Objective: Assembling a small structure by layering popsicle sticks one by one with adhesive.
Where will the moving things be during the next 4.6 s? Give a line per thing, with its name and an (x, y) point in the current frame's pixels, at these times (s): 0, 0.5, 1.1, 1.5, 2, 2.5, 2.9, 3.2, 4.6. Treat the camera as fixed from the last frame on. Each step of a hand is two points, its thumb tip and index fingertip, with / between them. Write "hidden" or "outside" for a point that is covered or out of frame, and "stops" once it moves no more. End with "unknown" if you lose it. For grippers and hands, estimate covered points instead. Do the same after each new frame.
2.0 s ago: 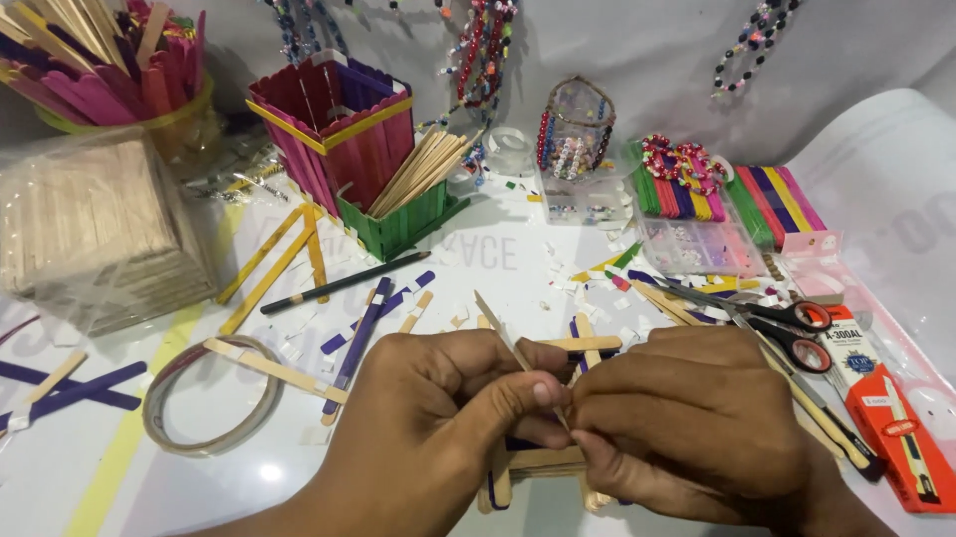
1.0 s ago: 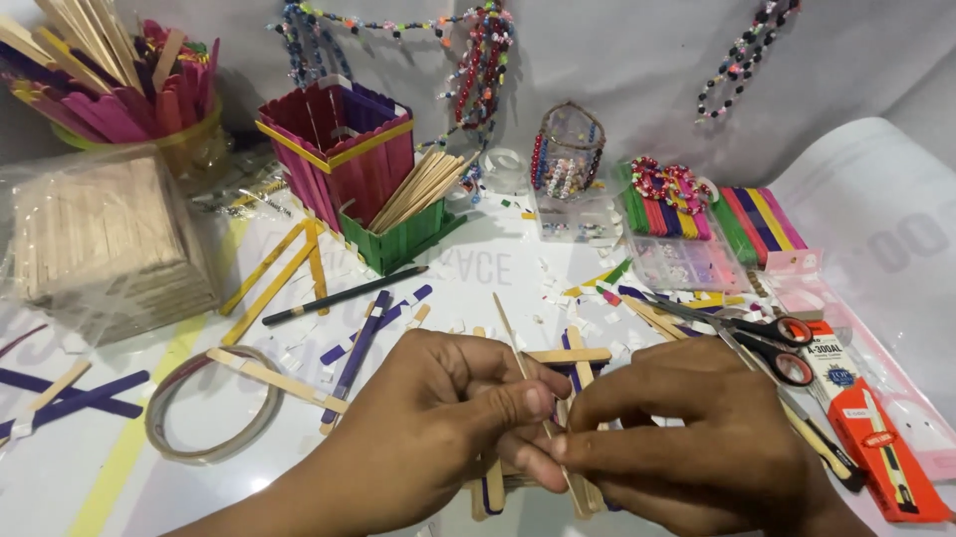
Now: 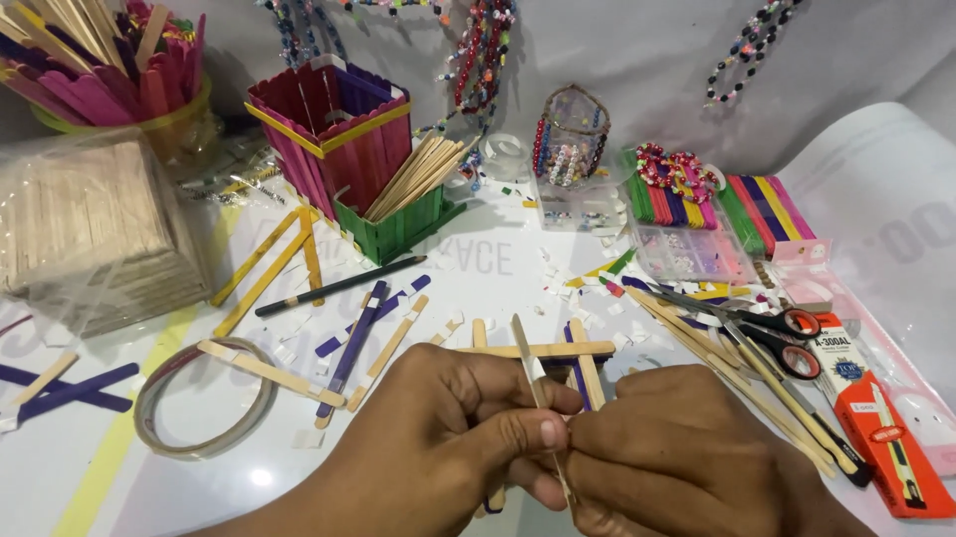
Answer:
plain wooden popsicle stick with tape: (544, 409) (534, 390) (516, 448) (557, 468) (560, 476) (536, 395) (530, 381) (542, 369) (501, 360)
left hand: (567, 429)/(591, 421) (548, 394)/(571, 389) (564, 414)/(572, 370) (526, 449)/(593, 400) (582, 447)/(589, 394) (553, 416)/(570, 416) (542, 396)/(571, 382) (554, 402)/(572, 344) (553, 393)/(568, 395)
right hand: (559, 485)/(567, 469) (604, 471)/(590, 438) (576, 392)/(599, 381) (600, 436)/(614, 393) (569, 421)/(599, 400) (586, 413)/(608, 433) (582, 416)/(606, 435) (585, 407)/(595, 425) (579, 423)/(578, 397)

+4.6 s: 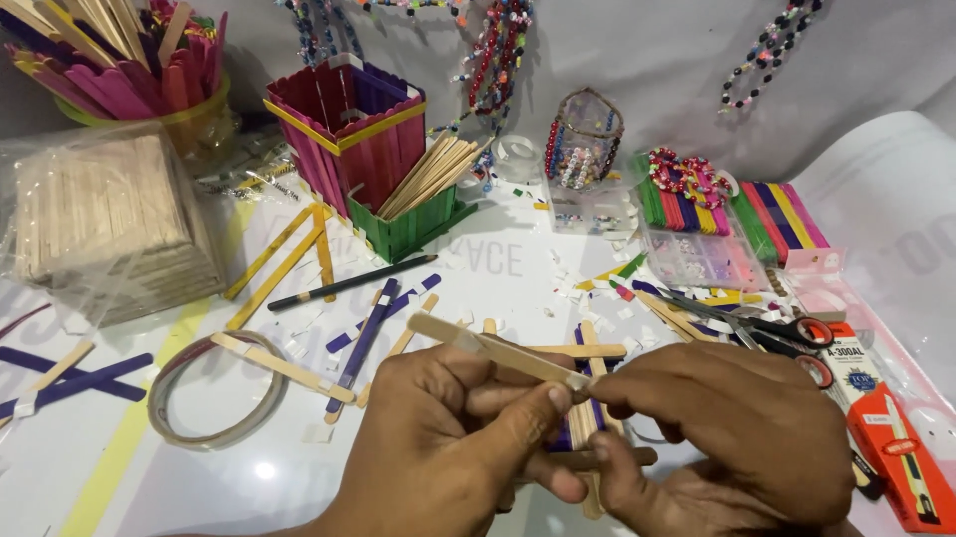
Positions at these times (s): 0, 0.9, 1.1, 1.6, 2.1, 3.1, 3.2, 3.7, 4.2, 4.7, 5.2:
plain wooden popsicle stick with tape: (515, 359) (551, 397) (547, 382) (553, 373) (540, 367) (368, 303) (397, 353) stops
plain wooden popsicle stick with tape: (402, 343) (402, 343) (402, 343) (402, 343) (402, 343) (402, 343) (402, 343) (402, 343) (385, 335) (383, 315) (543, 464)
left hand: (568, 393)/(582, 396) (574, 426)/(599, 415) (583, 428)/(592, 427) (585, 431)/(603, 421) (592, 418)/(588, 421) (372, 303)/(385, 326) (336, 307)/(349, 343) (201, 312)/(227, 323) (380, 355)/(366, 343) (368, 332)/(362, 347) (526, 498)/(498, 497)
right hand: (596, 423)/(595, 398) (586, 396)/(601, 419) (600, 412)/(614, 431) (596, 423)/(615, 429) (606, 411)/(608, 411) (622, 314)/(628, 330) (618, 315)/(624, 330) (651, 327)/(631, 343) (643, 318)/(624, 337) (640, 315)/(626, 332) (610, 408)/(595, 392)

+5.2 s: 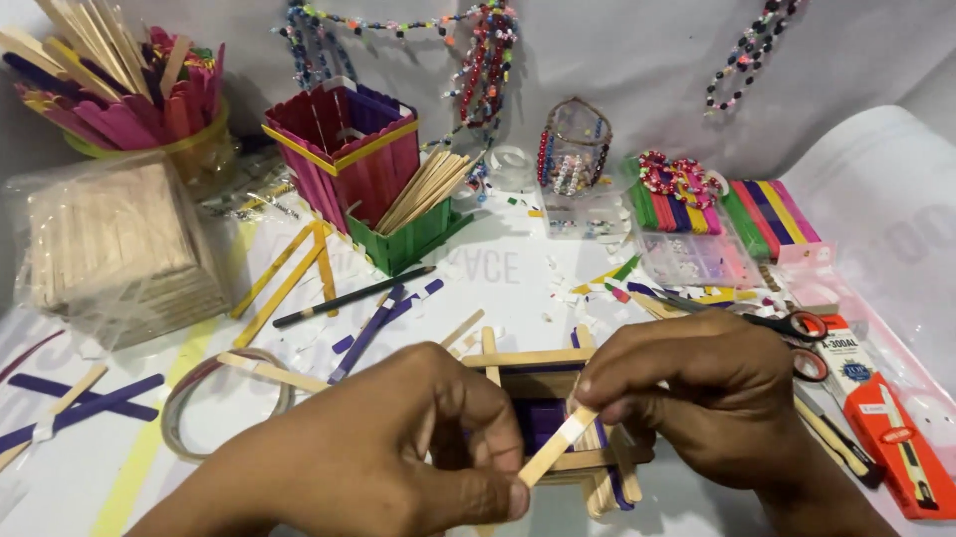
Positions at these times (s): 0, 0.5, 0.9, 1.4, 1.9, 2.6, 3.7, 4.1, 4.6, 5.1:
plain wooden popsicle stick with tape: (535, 468) (513, 495) (488, 435) (500, 457) (488, 440) (521, 378) (522, 454) (512, 452) (506, 444) (507, 436)
left hand: (526, 502)/(500, 502) (568, 463)/(554, 477) (511, 362)/(514, 374) (528, 390)/(531, 394) (536, 377)/(537, 397) (533, 372)/(532, 357) (539, 404)/(540, 431) (536, 390)/(530, 421) (522, 389)/(500, 420) (526, 391)/(526, 391)
right hand: (602, 412)/(588, 397) (572, 441)/(564, 415) (520, 345)/(518, 336) (534, 380)/(532, 361) (585, 369)/(561, 367) (559, 350)/(560, 335) (555, 385)/(554, 386) (548, 378)/(540, 357) (556, 374)/(536, 347) (575, 369)/(552, 343)

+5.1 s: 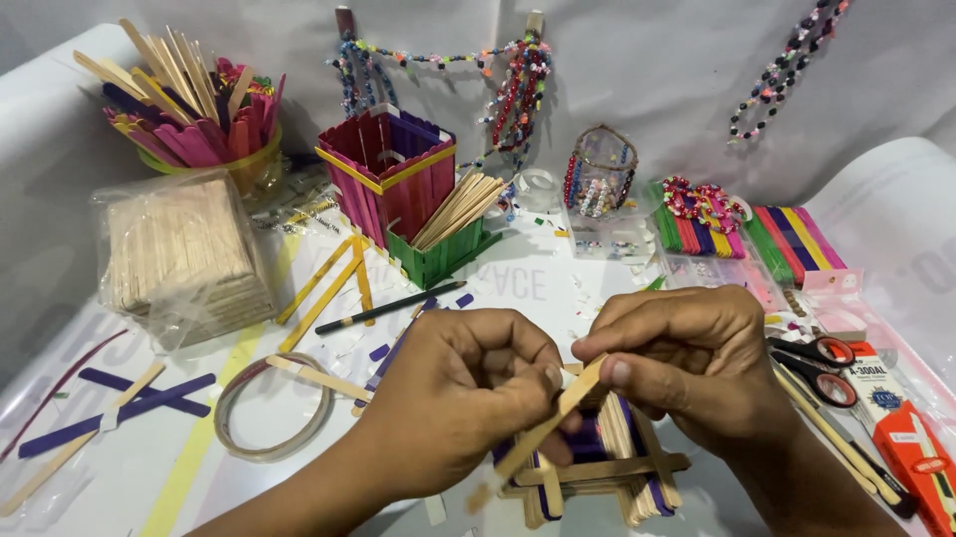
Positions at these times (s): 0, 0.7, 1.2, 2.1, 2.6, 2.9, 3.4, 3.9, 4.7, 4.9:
plain wooden popsicle stick with tape: (538, 433) (566, 441) (548, 416) (535, 419) (494, 288) (497, 289) (551, 346) (559, 383) (551, 439) (546, 435)
left hand: (557, 389)/(557, 389) (460, 329)/(467, 353) (504, 330)/(512, 334) (504, 332)/(493, 414) (524, 306)/(554, 288) (525, 307)/(535, 332) (566, 369)/(551, 407) (566, 390)/(546, 436) (573, 424)/(607, 430) (572, 413)/(582, 445)
right hand: (604, 369)/(582, 346) (619, 371)/(606, 360) (606, 353)/(604, 338) (597, 364)/(599, 349) (596, 316)/(605, 296) (619, 307)/(599, 307) (569, 371)/(584, 380) (647, 278)/(695, 330) (615, 379)/(626, 392) (606, 381)/(613, 394)

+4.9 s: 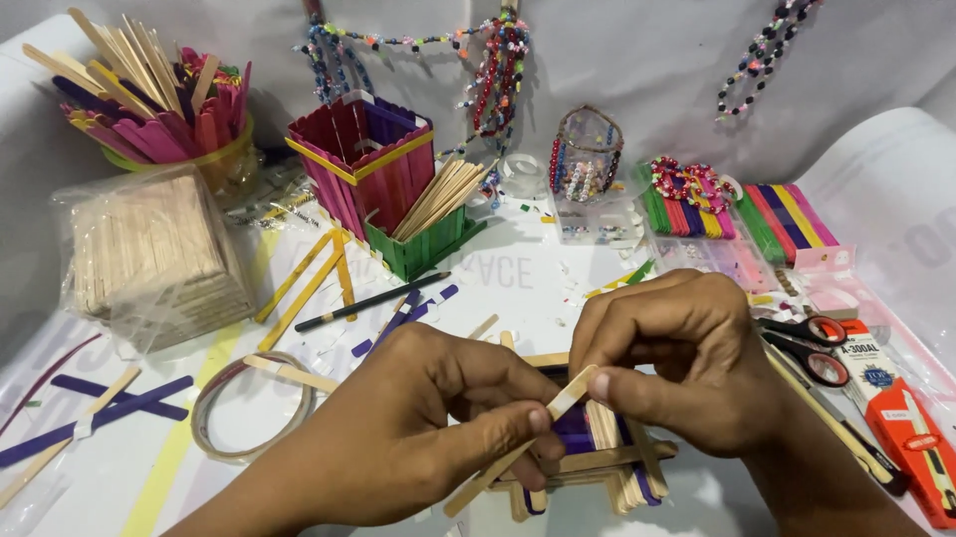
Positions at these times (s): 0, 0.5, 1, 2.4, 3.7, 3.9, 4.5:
plain wooden popsicle stick with tape: (523, 439) (512, 461) (507, 454) (523, 366) (533, 354) (534, 360) (529, 388)
left hand: (548, 416)/(562, 447) (549, 425)/(544, 454) (538, 415)/(542, 432) (532, 385)/(537, 353) (499, 371)/(502, 389) (514, 361)/(497, 399) (518, 403)/(507, 418)
right hand: (584, 380)/(594, 392) (568, 400)/(558, 401) (564, 406)/(559, 399) (567, 362)/(594, 389) (540, 353)/(556, 364) (544, 362)/(556, 379) (554, 375)/(567, 391)

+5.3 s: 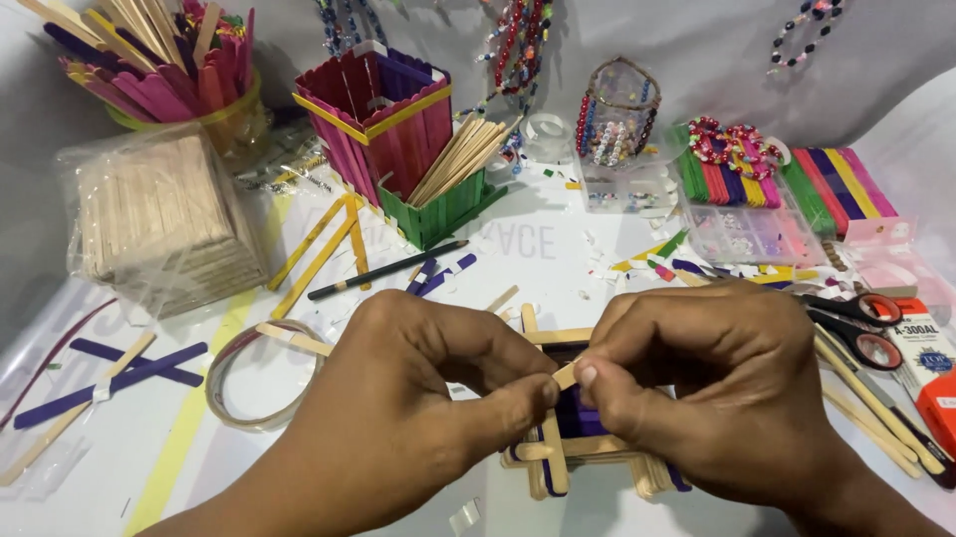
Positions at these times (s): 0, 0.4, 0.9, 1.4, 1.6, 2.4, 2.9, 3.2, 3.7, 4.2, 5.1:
plain wooden popsicle stick with tape: (559, 382) (571, 388) (567, 357) (565, 343) (571, 339) (568, 356) (573, 375) (577, 392) (549, 437) (537, 428) (557, 369)
left hand: (559, 390)/(561, 406) (568, 396)/(570, 421) (567, 371)/(578, 377) (547, 378)/(551, 351) (555, 385)/(555, 335) (572, 380)/(550, 358) (561, 404)/(555, 402) (573, 398)/(565, 416) (575, 360)/(566, 391) (572, 348)/(575, 382) (562, 342)/(555, 353)
right hand: (576, 370)/(600, 404) (584, 375)/(619, 409) (603, 332)/(628, 367) (584, 335)/(618, 374) (586, 332)/(622, 366) (575, 353)/(611, 389) (583, 352)/(598, 382) (591, 360)/(601, 384) (598, 347)/(598, 364) (610, 333)/(628, 360) (561, 337)/(563, 312)

